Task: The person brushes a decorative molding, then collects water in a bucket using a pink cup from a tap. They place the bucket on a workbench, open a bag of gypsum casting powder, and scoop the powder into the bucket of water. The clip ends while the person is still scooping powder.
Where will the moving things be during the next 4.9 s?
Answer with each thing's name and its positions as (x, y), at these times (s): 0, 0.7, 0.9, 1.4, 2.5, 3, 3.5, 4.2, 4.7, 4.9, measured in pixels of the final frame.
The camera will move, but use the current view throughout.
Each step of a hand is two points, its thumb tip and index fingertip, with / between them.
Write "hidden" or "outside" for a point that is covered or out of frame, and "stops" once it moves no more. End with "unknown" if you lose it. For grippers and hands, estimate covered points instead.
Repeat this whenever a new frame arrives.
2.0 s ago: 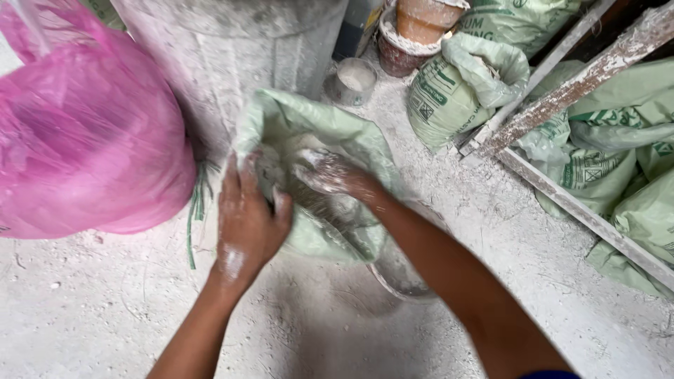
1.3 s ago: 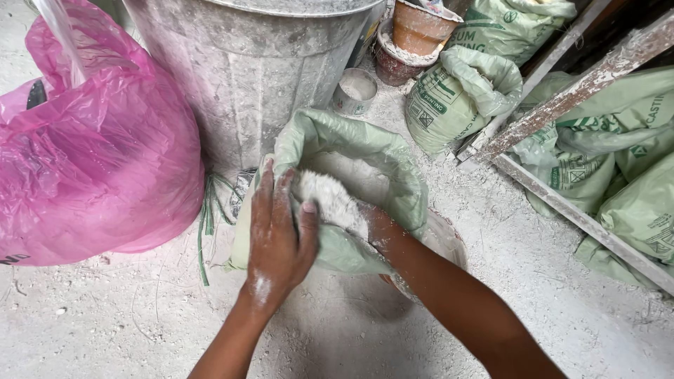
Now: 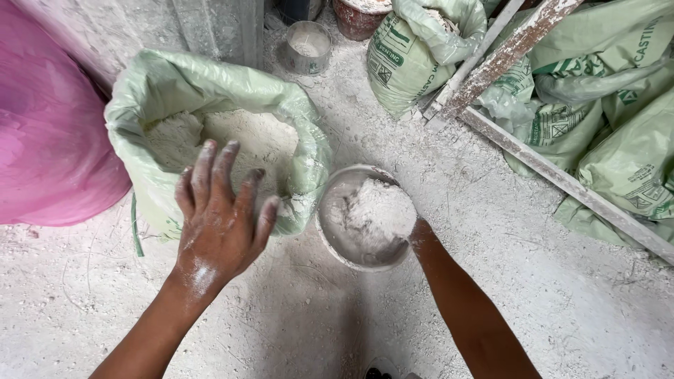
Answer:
left hand: (276, 206)/(256, 171) (221, 215)/(232, 173) (220, 208)/(227, 171) (225, 220)/(211, 148) (261, 189)/(258, 171) (222, 172)/(208, 147) (180, 169)/(152, 136) (173, 170)/(152, 130) (208, 156)/(153, 109) (228, 164)/(179, 114)
right hand: (369, 186)/(358, 187) (350, 147)/(347, 143) (253, 152)/(258, 148) (242, 159)/(246, 153) (373, 171)/(365, 163) (376, 197)/(370, 191) (225, 135)/(229, 132) (217, 155)/(215, 152) (241, 141)/(236, 134) (315, 136)/(310, 130)

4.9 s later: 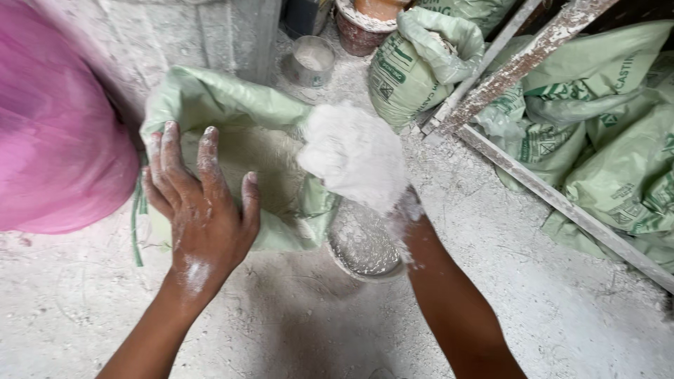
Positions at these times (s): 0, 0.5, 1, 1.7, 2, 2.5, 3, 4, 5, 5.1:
open green bag of gypsum powder: (240, 163) (240, 163) (249, 161) (248, 169) (242, 166) (245, 164) (245, 164) (255, 164) (250, 166) (241, 166)
left hand: (251, 179)/(210, 130) (262, 185)/(229, 138) (190, 176)/(152, 115) (209, 186)/(169, 128) (205, 182)/(153, 126) (224, 169)/(169, 126) (256, 183)/(217, 137) (196, 189)/(193, 141) (207, 179)/(175, 132) (208, 178)/(181, 129)
right hand: (328, 151)/(323, 145) (371, 214)/(366, 209) (316, 165)/(309, 158) (257, 179)/(253, 170) (238, 166)/(233, 153) (309, 156)/(302, 139) (374, 220)/(370, 209) (243, 159)/(241, 144) (260, 166)/(254, 156) (290, 157)/(284, 148)

